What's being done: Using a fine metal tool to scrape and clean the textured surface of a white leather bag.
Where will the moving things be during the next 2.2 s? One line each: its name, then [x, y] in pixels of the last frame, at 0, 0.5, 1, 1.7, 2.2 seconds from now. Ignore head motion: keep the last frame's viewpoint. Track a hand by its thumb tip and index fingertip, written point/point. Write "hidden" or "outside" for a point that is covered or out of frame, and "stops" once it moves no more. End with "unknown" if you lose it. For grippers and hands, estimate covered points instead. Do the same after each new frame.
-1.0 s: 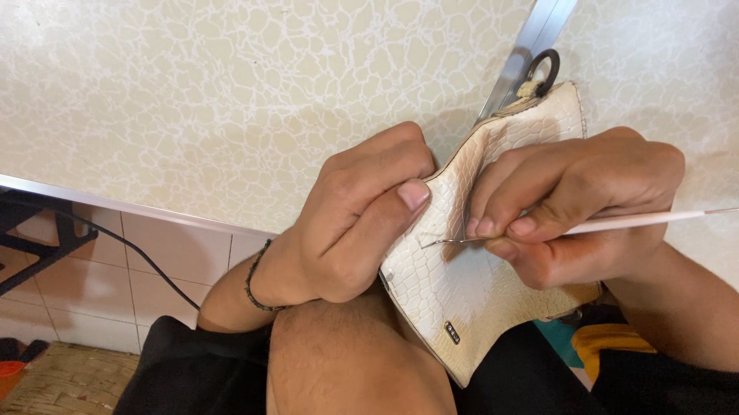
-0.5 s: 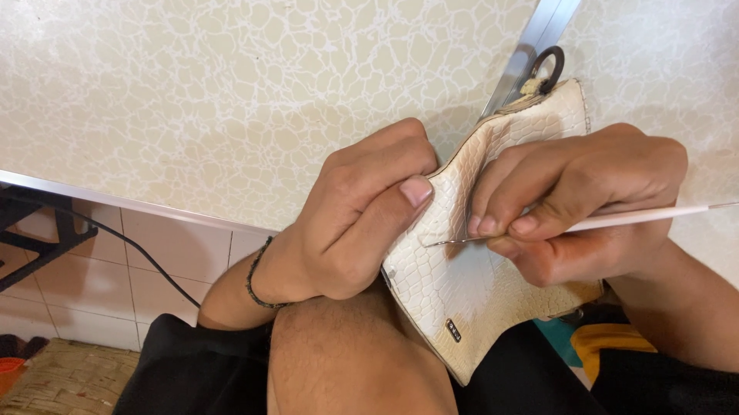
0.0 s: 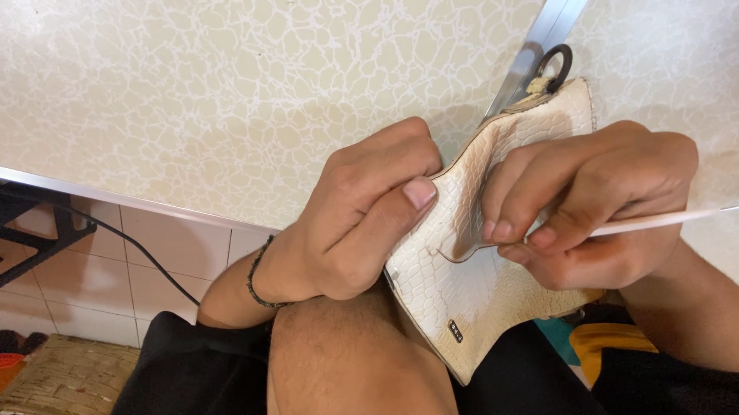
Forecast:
white-handled fine metal tool: [595, 232] [589, 227] [589, 227] [594, 256] [593, 231]
left hand: [423, 176]/[411, 216] [423, 176]/[414, 214] [424, 173]/[414, 214] [405, 167]/[413, 218] [402, 169]/[413, 218]
right hand: [503, 261]/[540, 249] [504, 256]/[524, 238] [501, 257]/[525, 239] [489, 254]/[528, 262] [496, 253]/[521, 240]

